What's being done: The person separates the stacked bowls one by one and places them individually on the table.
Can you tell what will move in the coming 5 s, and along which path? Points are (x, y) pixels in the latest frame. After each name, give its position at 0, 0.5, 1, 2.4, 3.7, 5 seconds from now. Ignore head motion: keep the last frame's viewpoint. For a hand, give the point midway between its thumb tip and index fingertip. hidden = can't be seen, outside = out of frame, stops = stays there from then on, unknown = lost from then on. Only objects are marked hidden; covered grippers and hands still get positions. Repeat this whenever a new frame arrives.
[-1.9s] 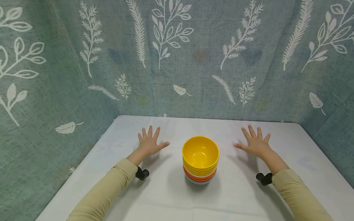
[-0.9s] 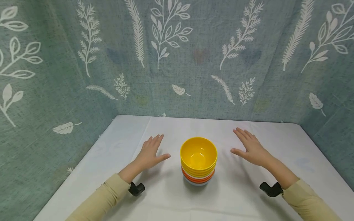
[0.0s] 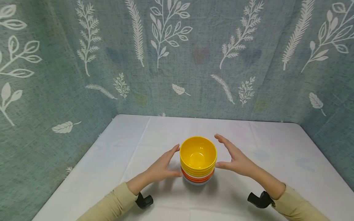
yellow plastic bowl: (198, 153) (198, 154) (198, 153) (205, 144) (246, 127) (279, 129)
left hand: (175, 158) (181, 161) (181, 162) (182, 162) (178, 165) (178, 165)
right hand: (207, 148) (199, 151) (197, 151) (204, 142) (247, 127) (278, 128)

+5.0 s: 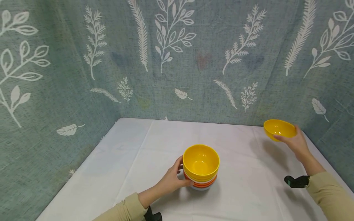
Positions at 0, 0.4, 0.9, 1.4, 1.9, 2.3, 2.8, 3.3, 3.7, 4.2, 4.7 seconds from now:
yellow plastic bowl: (280, 130) (281, 134) (282, 138) (284, 139) stops
right hand: (279, 129) (278, 133) (281, 137) (283, 139) (284, 140) (284, 138) (265, 129) (238, 135) (220, 145) (207, 153) (200, 157)

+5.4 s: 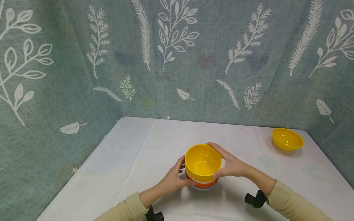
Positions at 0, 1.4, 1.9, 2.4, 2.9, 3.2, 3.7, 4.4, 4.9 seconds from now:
yellow plastic bowl: (203, 161) (212, 144) (225, 131) (233, 129) (234, 131) (233, 133) (232, 136) stops
right hand: (201, 157) (211, 142) (223, 130) (232, 128) (232, 130) (230, 131) (229, 133) (227, 135) (227, 135)

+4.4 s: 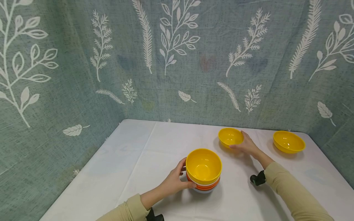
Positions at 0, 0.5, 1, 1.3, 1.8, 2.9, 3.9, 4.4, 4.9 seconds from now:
left hand: (187, 168) (188, 168) (187, 168) (187, 168) (187, 168) (188, 168) (189, 162) stops
right hand: (228, 137) (227, 138) (227, 138) (227, 137) (225, 142) (206, 168) stops

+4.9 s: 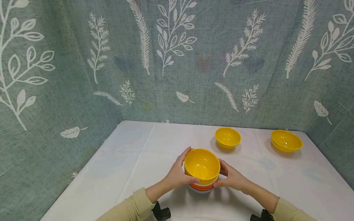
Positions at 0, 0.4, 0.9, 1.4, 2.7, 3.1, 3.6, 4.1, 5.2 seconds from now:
yellow plastic bowl: (202, 165) (199, 158) (190, 144) (181, 136) (177, 138) (176, 138) (175, 135) stops
left hand: (190, 161) (186, 154) (177, 140) (169, 133) (166, 134) (165, 136) (164, 136) (165, 134) (169, 141)

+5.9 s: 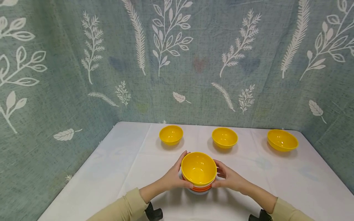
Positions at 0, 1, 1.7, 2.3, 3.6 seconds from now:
yellow plastic bowl: (199, 169) (199, 169) (198, 167) (193, 156) (152, 126)
left hand: (184, 164) (186, 165) (186, 164) (180, 153) (140, 126)

